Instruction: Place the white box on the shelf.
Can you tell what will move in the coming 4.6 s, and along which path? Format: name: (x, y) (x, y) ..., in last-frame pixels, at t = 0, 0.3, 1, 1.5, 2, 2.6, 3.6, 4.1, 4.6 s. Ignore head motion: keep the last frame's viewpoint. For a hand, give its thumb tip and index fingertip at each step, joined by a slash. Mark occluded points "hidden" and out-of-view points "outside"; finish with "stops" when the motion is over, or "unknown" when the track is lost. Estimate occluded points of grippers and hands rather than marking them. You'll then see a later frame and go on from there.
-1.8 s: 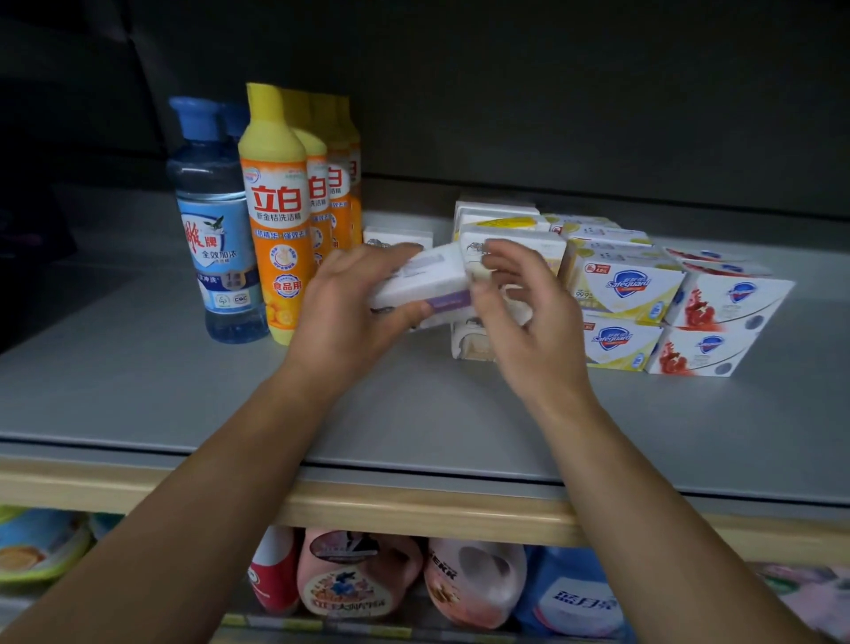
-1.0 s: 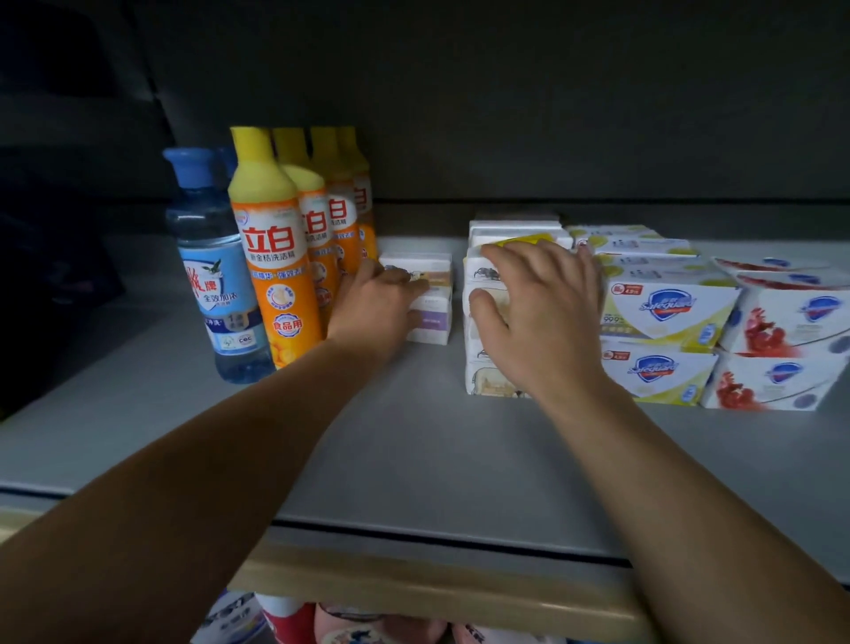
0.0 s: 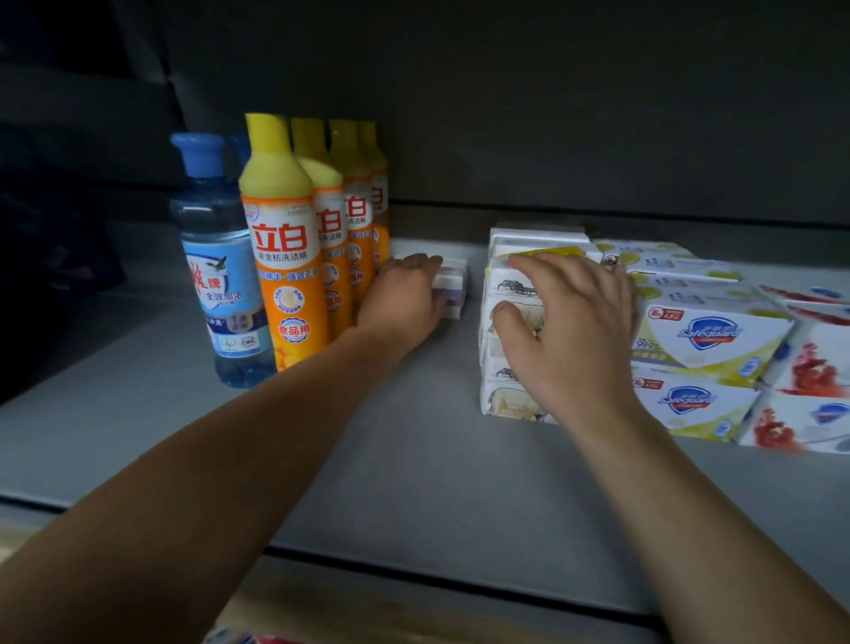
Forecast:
white and purple soap box: (436, 292) (413, 295) stops
white and orange soap box: (514, 394) (514, 394) (522, 392) (489, 404) (453, 378) (456, 381) (465, 372) (457, 400) (435, 369)
left hand: (443, 289)/(435, 251) (455, 349)/(454, 336) (438, 348)/(440, 338) (459, 400)/(463, 362) (410, 314)/(426, 361) (418, 329)/(434, 354) (416, 363)/(437, 335) (449, 401)/(451, 358) (425, 365)/(435, 317)
right hand: (507, 301)/(512, 258) (542, 299)/(530, 288) (520, 398)/(495, 344) (500, 401)/(505, 353) (486, 398)/(497, 358) (492, 412)/(499, 342) (494, 422)/(497, 352) (490, 395)/(492, 361) (513, 297)/(522, 254)

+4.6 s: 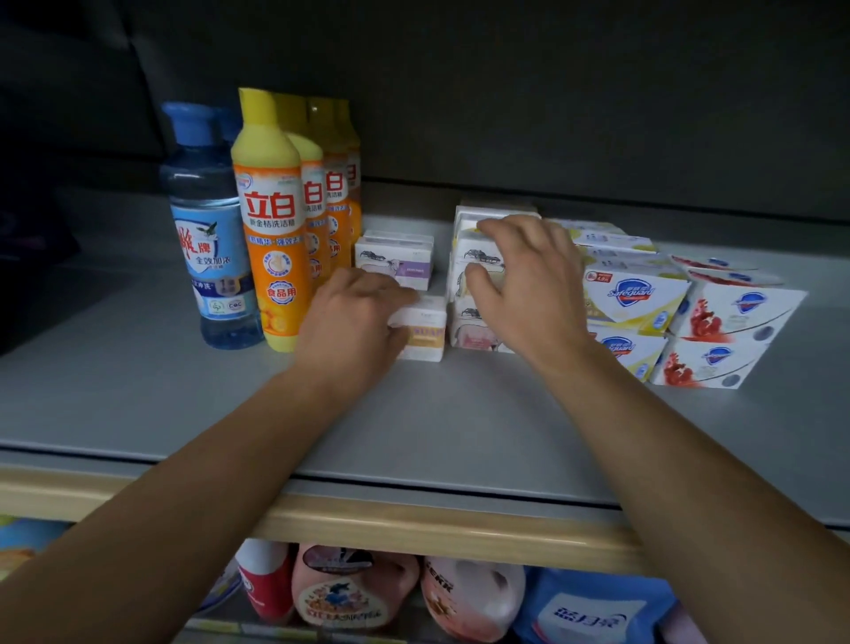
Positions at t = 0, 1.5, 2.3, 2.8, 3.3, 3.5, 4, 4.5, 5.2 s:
white and orange soap box: (410, 328) (388, 264) stops
white and orange soap box: (481, 260) (482, 262) (392, 276) (380, 272) (423, 305) (423, 308) (426, 293) (414, 281) (406, 301)
left hand: (402, 324)/(410, 282) (423, 352)/(422, 315) (403, 296)/(405, 265) (359, 255)/(378, 271) (387, 264)/(396, 311) (385, 265)/(398, 314) (387, 289)/(391, 259) (382, 283)/(388, 267) (404, 311)/(398, 267)
right hand: (478, 263)/(485, 227) (484, 287)/(487, 234) (425, 289)/(414, 238) (421, 315)/(429, 234) (481, 263)/(469, 294) (479, 266)/(465, 309) (459, 306)/(482, 243) (447, 307)/(463, 258) (439, 297)/(449, 257)

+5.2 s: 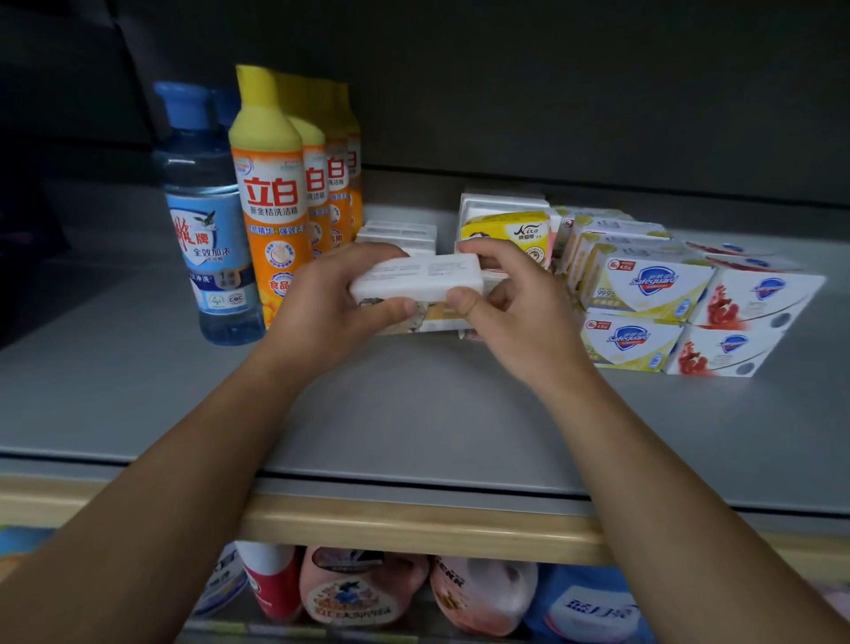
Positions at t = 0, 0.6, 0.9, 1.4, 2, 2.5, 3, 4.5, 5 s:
white and orange soap box: (418, 292) (409, 315) (416, 307) (411, 276) (396, 263) stops
white and pink soap box: (480, 322) (480, 322) (480, 322) (480, 322) (478, 320) (473, 322) (443, 306) (451, 285) (448, 293)
left hand: (414, 302)/(407, 256) (394, 310)/(395, 270) (414, 309)/(418, 268) (402, 277)/(409, 244) (430, 290)/(431, 259) (448, 310)/(442, 296) (397, 257)/(414, 291) (414, 279)/(422, 262) (418, 289)/(420, 267)
right hand: (451, 287)/(460, 246) (494, 304)/(487, 276) (490, 313)/(482, 276) (483, 308)/(484, 276) (482, 323)/(475, 275) (479, 329)/(463, 283) (468, 319)/(464, 283) (482, 316)/(495, 268) (472, 345)/(474, 277)

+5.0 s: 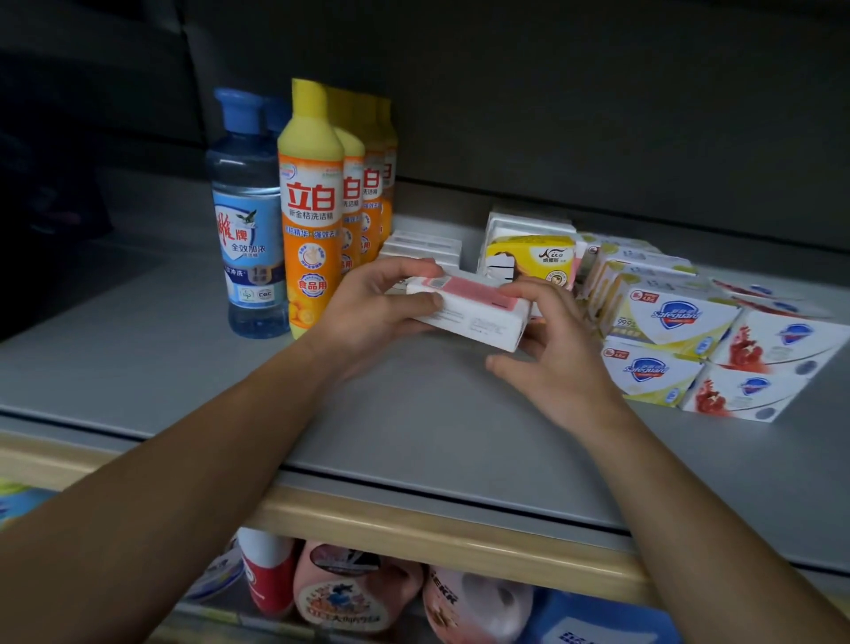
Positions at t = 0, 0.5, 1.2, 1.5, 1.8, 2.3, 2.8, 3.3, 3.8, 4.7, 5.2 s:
white and pink soap box: (469, 308) (456, 344) (432, 320) (430, 309) (424, 304) (426, 305) (409, 294) stops
crumpled yellow soap packet: (529, 262) (529, 262) (529, 262) (529, 262) (529, 262) (529, 262) (529, 255) (519, 260) (462, 340) (503, 338) outside
left hand: (441, 302)/(444, 281) (443, 317)/(437, 301) (422, 313)/(420, 274) (416, 302)/(420, 265) (405, 297)/(416, 263) (415, 295)/(421, 258) (444, 336)/(450, 311) (445, 312)/(447, 296) (439, 275)/(449, 321) (488, 340)/(499, 285) (755, 487)/(729, 427)
right hand: (488, 361)/(496, 295) (482, 345)/(487, 315) (501, 316)/(514, 291) (499, 318)/(516, 288) (498, 319)/(521, 285) (494, 321)/(515, 288) (504, 305)/(516, 263) (532, 272)/(527, 231) (471, 327)/(449, 326) (506, 343)/(502, 320) outside

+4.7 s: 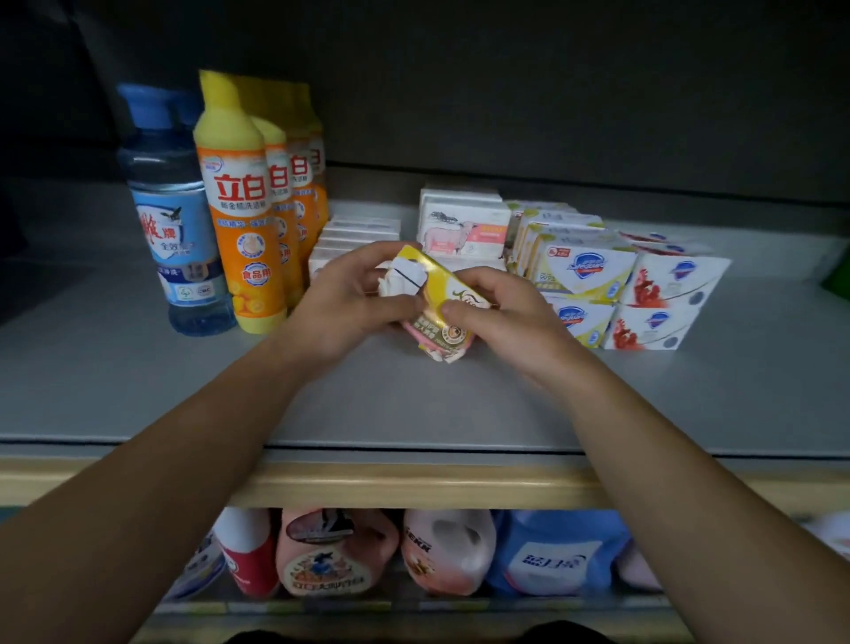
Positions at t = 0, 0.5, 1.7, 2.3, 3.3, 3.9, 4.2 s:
crumpled yellow soap packet: (433, 303) (792, 370) outside hidden hidden hidden hidden
white and pink soap box: (465, 267) (465, 267) (465, 267) (446, 286) (408, 328) (368, 314) (391, 305)
left hand: (422, 306)/(426, 255) (656, 401)/(636, 356) (650, 407)/(636, 377) (379, 361)/(358, 348) (367, 328)/(353, 287) (333, 286)/(342, 298) (333, 271)/(334, 332)
right hand: (438, 307)/(434, 288) (795, 363)/(797, 366) (791, 375)/(819, 333) (429, 307)/(435, 262) (408, 323)/(401, 292) (397, 343)/(393, 279) (427, 274)/(409, 324)

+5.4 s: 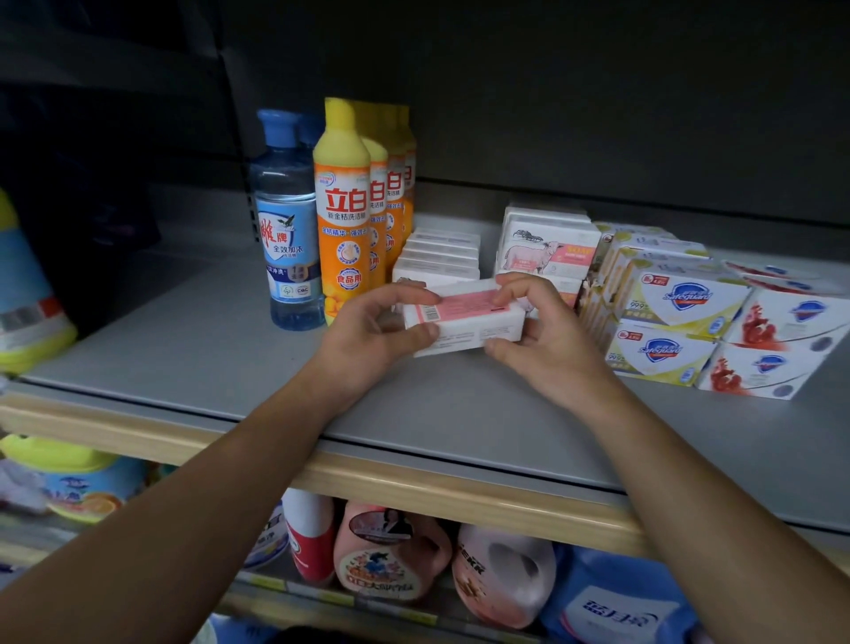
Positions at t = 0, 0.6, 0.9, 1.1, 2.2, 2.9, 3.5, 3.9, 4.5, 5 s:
white and pink soap box: (464, 320) (474, 334) (460, 328) (437, 315) (430, 298) stops
white and pink soap box: (549, 248) (549, 248) (549, 248) (549, 248) (549, 248) (552, 247) (560, 248) (497, 313) (486, 325) (499, 341)
left hand: (434, 327)/(438, 304) (427, 330)/(420, 305) (426, 388)/(404, 370) (420, 384)/(402, 371) (413, 380)/(410, 348) (530, 248)/(520, 204) (546, 264)/(534, 218) (482, 320)/(468, 289) (441, 275)/(462, 325) (462, 295)/(469, 327)
right hand: (483, 346)/(491, 304) (490, 329)/(504, 304) (473, 331)/(474, 289) (452, 318)/(453, 281) (517, 370)/(530, 332) (527, 380)/(534, 360) (528, 382)/(533, 361) (506, 381)/(533, 344) (513, 339)/(511, 318) (536, 343)/(526, 313)

